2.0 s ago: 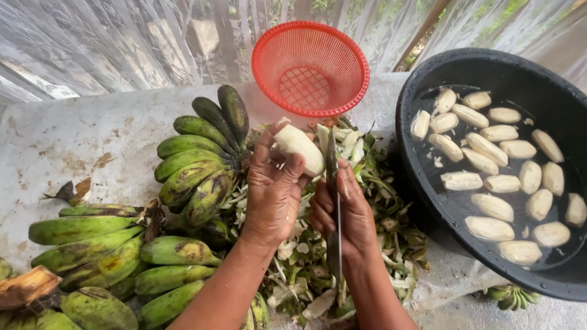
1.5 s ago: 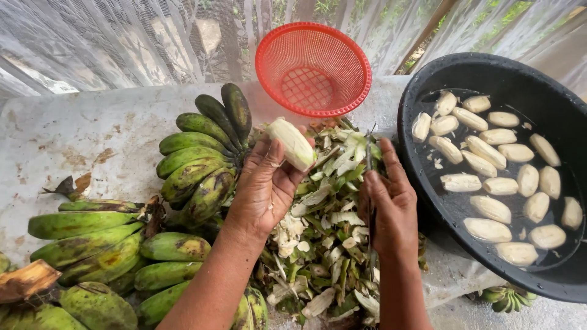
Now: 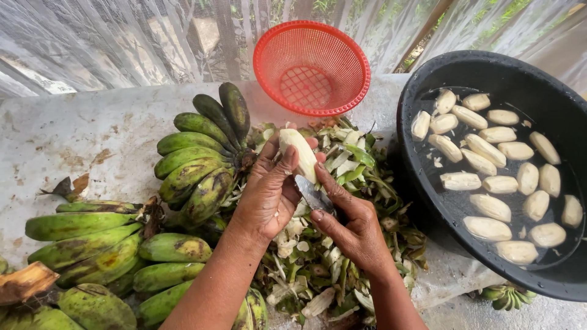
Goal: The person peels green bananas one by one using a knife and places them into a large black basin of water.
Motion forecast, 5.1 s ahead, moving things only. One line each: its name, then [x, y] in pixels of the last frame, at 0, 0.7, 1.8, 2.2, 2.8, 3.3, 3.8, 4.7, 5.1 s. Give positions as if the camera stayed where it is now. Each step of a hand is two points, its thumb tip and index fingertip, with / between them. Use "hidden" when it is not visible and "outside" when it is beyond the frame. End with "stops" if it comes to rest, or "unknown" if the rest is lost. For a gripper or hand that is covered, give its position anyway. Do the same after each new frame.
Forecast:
kitchen knife: [317, 200] [348, 197] [331, 187] [365, 199] [334, 172] [297, 202] [333, 165] [324, 163] [309, 186]
peeled pale banana: [299, 154] [303, 160] [309, 175] [309, 169] [297, 174] [297, 172] [298, 175] [293, 172] [291, 169]
left hand: [288, 150]/[294, 128] [286, 144]/[305, 122] [299, 157]/[320, 144] [283, 142]/[320, 140] [289, 149]/[306, 151] [287, 147]/[308, 149] [292, 153]/[306, 154] [284, 147]/[305, 142] [276, 141]/[303, 141]
right hand: [312, 214]/[320, 170] [343, 205]/[344, 159] [328, 203]/[332, 157] [368, 186]/[353, 150] [337, 179]/[336, 182] [308, 211]/[307, 212] [335, 172]/[336, 185] [329, 173]/[331, 186] [317, 192]/[310, 196]

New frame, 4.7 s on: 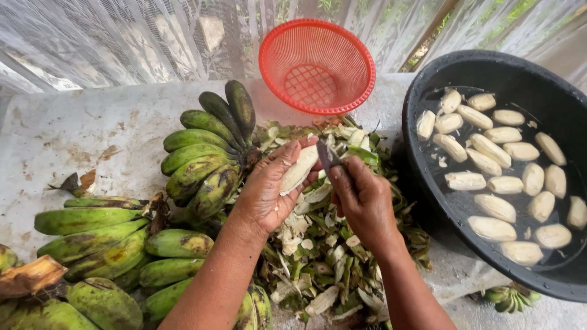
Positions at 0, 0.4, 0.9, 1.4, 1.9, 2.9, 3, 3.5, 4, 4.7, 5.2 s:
kitchen knife: [330, 161] [314, 184] [294, 195] [292, 191] [307, 168] [332, 153] [330, 156] [304, 187] [297, 199] [320, 183] [313, 167]
peeled pale banana: [299, 170] [297, 167] [297, 162] [293, 159] [298, 160] [297, 164] [296, 166] [297, 165] [295, 161] [290, 157] [298, 163]
left hand: [291, 144]/[311, 140] [282, 139]/[309, 139] [282, 141]/[302, 134] [272, 140]/[297, 135] [285, 140]/[308, 129] [282, 142]/[304, 135] [283, 141]/[305, 136] [285, 141]/[306, 135] [278, 141]/[300, 129] [272, 139]/[288, 125] [285, 142]/[304, 131]
right hand: [335, 172]/[336, 184] [322, 190]/[315, 194] [301, 204]/[297, 189] [300, 201]/[299, 188] [314, 181]/[312, 188] [336, 161]/[332, 171] [333, 162]/[333, 176] [310, 197]/[306, 178] [304, 204]/[305, 210] [330, 190]/[323, 197] [315, 175]/[320, 183]

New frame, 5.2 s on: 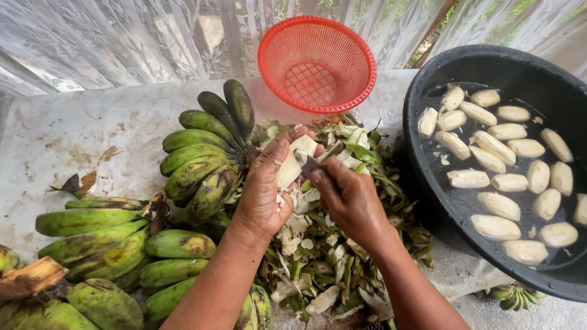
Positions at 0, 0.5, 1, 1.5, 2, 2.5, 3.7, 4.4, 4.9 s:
kitchen knife: [311, 166] [325, 155] [327, 158] [322, 156] [313, 156] [311, 162] [326, 162] [310, 177] [294, 188]
right hand: [313, 174]/[318, 183] [328, 164]/[329, 173] [332, 167]/[322, 166] [324, 162]/[320, 177] [314, 165]/[314, 175] [313, 171]/[320, 185] [330, 164]/[330, 180] [314, 184]/[308, 181] [295, 195]/[296, 189]

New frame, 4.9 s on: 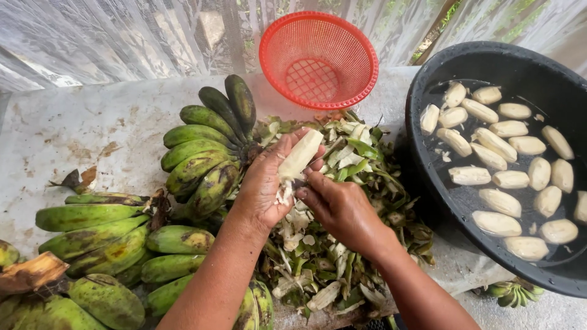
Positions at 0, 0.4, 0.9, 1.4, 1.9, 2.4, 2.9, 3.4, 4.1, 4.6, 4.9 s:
kitchen knife: [297, 185] [334, 149] [336, 142] [301, 186] [298, 180] [334, 149] [339, 148] [335, 147] [312, 166] [317, 151] [300, 187]
left hand: [283, 134]/[310, 131] [296, 142]/[314, 137] [286, 138]/[311, 136] [289, 139]/[312, 132] [284, 136]/[308, 128] [291, 140]/[311, 132] [292, 138]/[310, 133] [283, 136]/[304, 130] [280, 135]/[299, 129] [280, 134]/[303, 128] [272, 132]/[304, 134]
right hand: [298, 192]/[299, 186] [333, 155]/[332, 167] [338, 143]/[332, 156] [302, 192]/[302, 192] [300, 187]/[305, 184] [334, 155]/[339, 172] [340, 151]/[342, 169] [334, 151]/[332, 161] [317, 172]/[315, 178] [321, 158]/[320, 166] [305, 193]/[307, 198]

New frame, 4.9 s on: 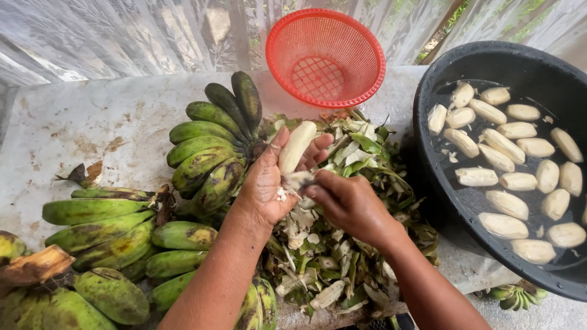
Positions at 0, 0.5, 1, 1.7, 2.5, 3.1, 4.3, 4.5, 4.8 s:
kitchen knife: [305, 184] [366, 240] [416, 173] [251, 56] [321, 157] [376, 190] [349, 158] [368, 163] [353, 175]
peeled pale banana: [296, 148] [341, 155] [372, 170] [509, 135] stops
dark green unpeeled banana: [247, 97] [247, 97] [247, 97] [243, 95] [300, 134] [331, 156] [278, 124] [305, 141] [327, 158]
left hand: [279, 128]/[310, 130] [357, 168]/[350, 140] [370, 192]/[365, 162] [265, 177]/[240, 122] [229, 171]/[225, 123] [329, 149]/[339, 148] [301, 134]/[288, 125] [327, 155]/[313, 140] [345, 176]/[338, 145]
right hand: [310, 190]/[312, 195] [345, 201]/[331, 182] [396, 174]/[390, 159] [234, 79]/[249, 54] [297, 147]/[312, 125] [347, 186]/[353, 160] [342, 168]/[342, 143] [364, 165]/[374, 138] [367, 181]/[356, 148]

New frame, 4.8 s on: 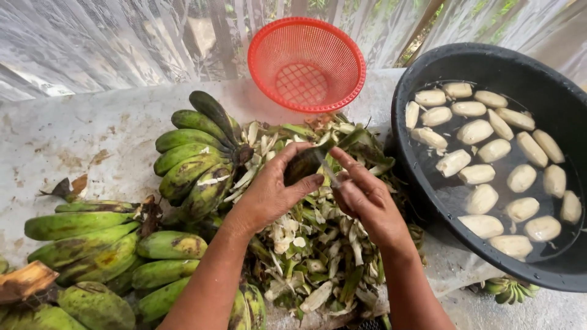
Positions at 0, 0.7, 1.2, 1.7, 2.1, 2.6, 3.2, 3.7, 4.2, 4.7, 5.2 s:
kitchen knife: [333, 179] [337, 196] [351, 198] [361, 198] [306, 184] [310, 182] [339, 195] [366, 192] [327, 186] [332, 179] [314, 194]
dark green unpeeled banana: [305, 163] [316, 176] [317, 177] [276, 153] [289, 151] [294, 153] [299, 157] [285, 156] [292, 159] stops
left hand: [324, 179]/[318, 150] [309, 195]/[312, 163] [329, 194]/[329, 160] [270, 140]/[279, 137] [271, 142]/[286, 150] [277, 151]/[299, 150] [293, 158]/[301, 145] [257, 135]/[290, 135] [280, 144]/[294, 141] [278, 141]/[288, 132] [280, 145]/[293, 140]
right hand: [345, 184]/[336, 152] [338, 186]/[331, 171] [368, 173]/[346, 167] [360, 189]/[389, 149] [302, 200]/[320, 150] [307, 195]/[326, 151] [358, 180]/[342, 171] [369, 175]/[370, 138] [332, 196]/[337, 152] [329, 191]/[352, 142] [318, 210]/[318, 164]

